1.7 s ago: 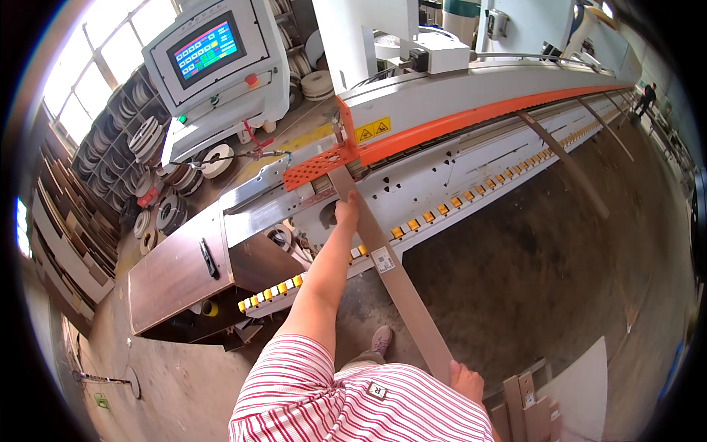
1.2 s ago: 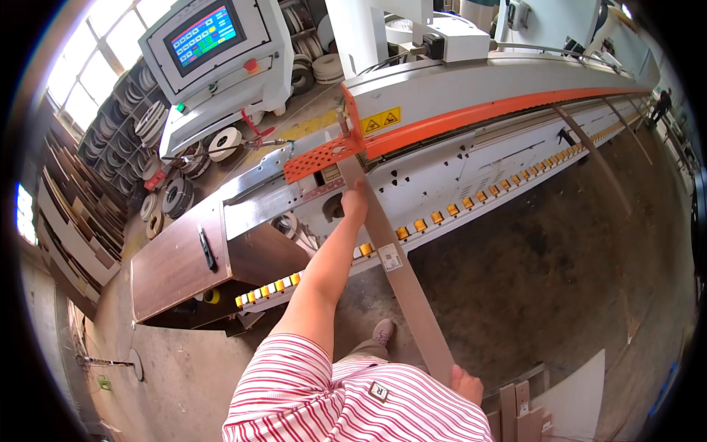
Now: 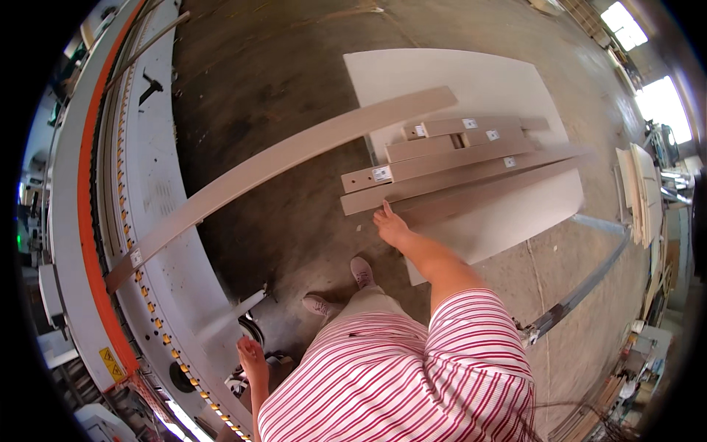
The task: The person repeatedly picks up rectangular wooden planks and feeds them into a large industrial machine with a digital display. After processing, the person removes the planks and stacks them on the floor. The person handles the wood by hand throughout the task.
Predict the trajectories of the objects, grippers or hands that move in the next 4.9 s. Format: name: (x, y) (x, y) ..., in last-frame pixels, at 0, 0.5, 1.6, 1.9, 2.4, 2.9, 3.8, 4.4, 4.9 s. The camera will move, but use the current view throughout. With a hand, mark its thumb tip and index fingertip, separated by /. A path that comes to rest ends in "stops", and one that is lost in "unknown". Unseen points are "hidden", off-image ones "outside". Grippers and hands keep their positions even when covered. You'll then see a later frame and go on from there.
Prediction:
long brown drilled plank: (492, 190) (470, 231) (253, 337) (243, 338) (233, 340) (218, 307) outside stops
medium brown drilled plank: (464, 158) (464, 158) hidden hidden hidden hidden (463, 159) (469, 169) (419, 266)
left hand: (253, 344)/(245, 337) (309, 314)/(291, 295) (168, 359)/(179, 361) (166, 359)/(179, 360) (163, 361)/(178, 364) (151, 335)/(161, 335) (263, 354)/(254, 350) (273, 356)/(268, 353) (301, 316)/(289, 312)
right hand: (386, 231)/(383, 225) (326, 306)/(293, 291) (344, 297)/(360, 281) (312, 311)/(331, 296) (306, 307)/(330, 291) (274, 273)/(297, 260) (390, 179)/(389, 168) (390, 205)/(385, 196) (309, 321)/(312, 316)

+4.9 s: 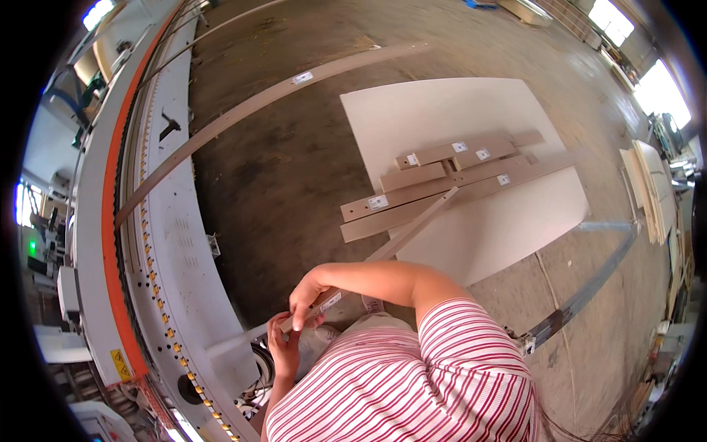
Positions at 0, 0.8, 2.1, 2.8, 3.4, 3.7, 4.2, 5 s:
medium brown drilled plank: (381, 254) (228, 366) (209, 317) (122, 106) stops
very long brown plank: (466, 194) hidden hidden (448, 199) (433, 230) (350, 292) (238, 354) (191, 384)
left hand: (298, 326)/(287, 321) (184, 379)/(192, 376) (170, 337)/(168, 339) (264, 362)/(259, 358) (295, 327)/(290, 320) (245, 349)/(254, 350) (180, 368)/(188, 372) (168, 371)/(183, 375)
right hand: (305, 330)/(309, 327) (274, 343)/(285, 333) (219, 296)/(233, 296) (347, 245)/(342, 239) (295, 326)/(298, 323) (337, 309)/(344, 299) (369, 278)/(384, 265) (278, 326)/(300, 312)

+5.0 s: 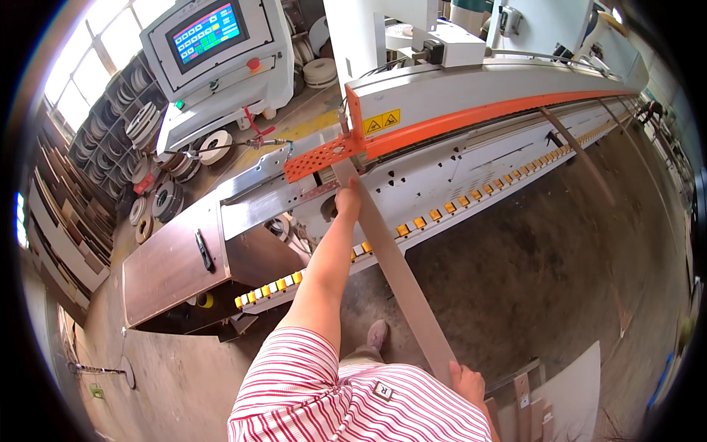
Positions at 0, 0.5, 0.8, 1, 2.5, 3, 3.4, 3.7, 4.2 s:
very long brown plank: (407, 290) (423, 272) (468, 280) (511, 329) (590, 214) stops
long brown drilled plank with label: hidden hidden hidden hidden (423, 349) (389, 306) (382, 294) (387, 287) (455, 284)
left hand: (353, 177)/(345, 191) (359, 173)/(352, 186) (384, 171)/(377, 172) (390, 179)/(395, 180) (340, 217)/(339, 218) (335, 195)/(328, 205) (331, 188)/(327, 204) (333, 186)/(329, 202) (363, 181)/(358, 182)
right hand: (452, 364)/(458, 376) (461, 361)/(465, 374) (491, 339)/(493, 353) (487, 347)/(494, 346) (457, 405)/(458, 406) (451, 373)/(456, 382) (447, 367)/(453, 377) (450, 366)/(455, 378) (486, 340)/(485, 349)

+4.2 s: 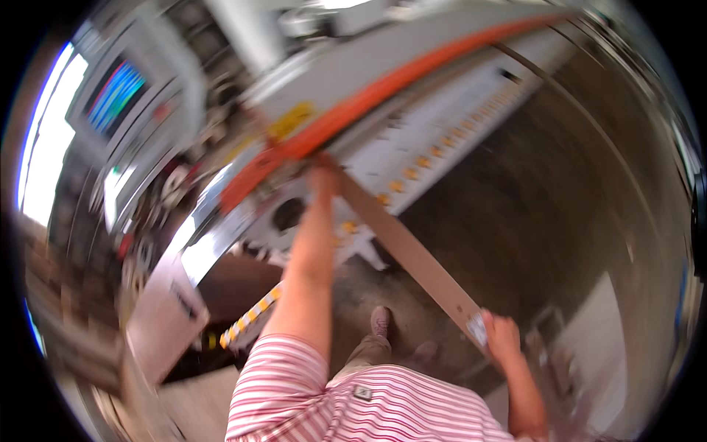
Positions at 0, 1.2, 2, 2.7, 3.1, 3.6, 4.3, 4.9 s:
long brown drilled plank with label: (425, 269) (567, 97) stops
brown plank with paired holes: hidden (533, 389) (435, 341) (330, 280) (327, 274) (370, 244) (551, 92) (551, 92)
short brown plank with label: hidden (551, 358) hidden hidden hidden hidden (521, 366) (377, 320)
left hand: (328, 163)/(323, 165) (407, 331)/(401, 326) (331, 244)/(333, 248) (269, 205)/(277, 215) (269, 206)/(275, 216) (307, 187)/(301, 187) (349, 333)/(348, 325) (383, 328)/(398, 321)
right hand: (484, 314)/(486, 323) (479, 355)/(490, 340) (487, 399)/(501, 385) (406, 360)/(418, 323) (406, 358)/(418, 322) (436, 321)/(446, 283) (497, 379)/(513, 378) (440, 357)/(425, 359)

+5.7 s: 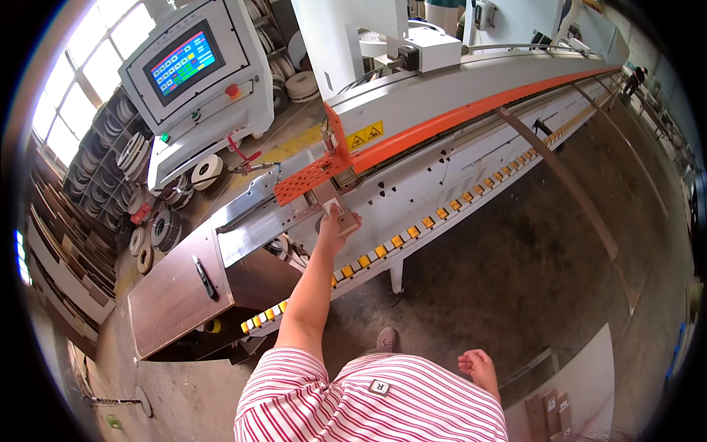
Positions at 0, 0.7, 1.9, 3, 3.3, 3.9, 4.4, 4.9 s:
short brown plank with label: (336, 208) (403, 181) (541, 114) (541, 114) (541, 114) (541, 114) (541, 114) hidden
medium brown plank: hidden hidden (588, 421) (412, 267) (392, 272) (379, 254) (411, 236) (531, 169)
left hand: (333, 204)/(343, 208) (387, 190)/(385, 192) (422, 332)/(423, 329) (408, 247)/(400, 250) (359, 222)/(362, 227) (343, 200)/(338, 215) (368, 185)/(363, 197) (393, 178)/(387, 170)
right hand: (471, 352)/(466, 355) (479, 369)/(474, 372) (574, 407)/(586, 398) (447, 341)/(455, 330) (438, 327)/(437, 334) (420, 300)/(421, 311) (450, 277)/(449, 290) (494, 313)/(491, 313)

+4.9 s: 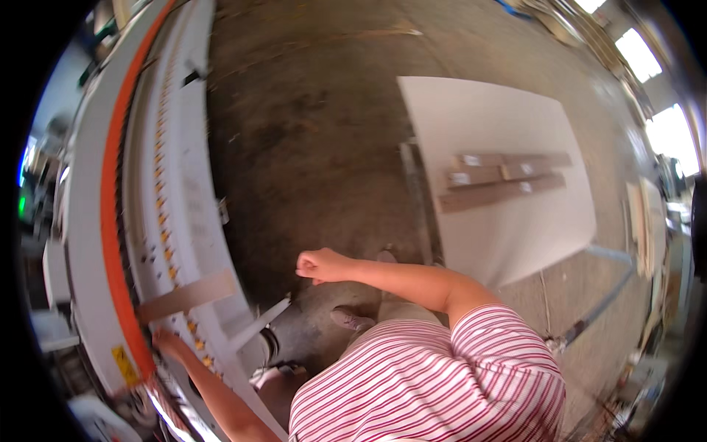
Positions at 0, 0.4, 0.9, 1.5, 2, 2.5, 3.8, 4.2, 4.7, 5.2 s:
medium brown drilled plank with label: (503, 191) (508, 188) (471, 225) (255, 380) (222, 391) (215, 382) (241, 132) stops
short brown drilled plank: (473, 177) (473, 177) (473, 177) hidden hidden hidden (476, 172) (476, 174) (396, 210) (317, 328)
short brown drilled plank: hidden hidden hidden hidden hidden hidden hidden (473, 185) (368, 228) (228, 385)
left hand: (157, 323)/(152, 324) (294, 320)/(287, 312) (359, 275)/(354, 271) (190, 373)/(194, 369) (178, 371)/(184, 360) (175, 368)/(182, 359) (309, 331)/(301, 326) (334, 319)/(330, 316) (380, 261)/(358, 238) (244, 386)/(227, 379)
right hand: (303, 269)/(305, 266) (445, 204)/(443, 198) (389, 278)/(375, 253) (375, 322)/(365, 298) (324, 362)/(314, 336) (320, 355)/(310, 328) (456, 197)/(452, 180) (445, 191)/(441, 182) (385, 214)/(371, 197) (311, 278)/(304, 258)

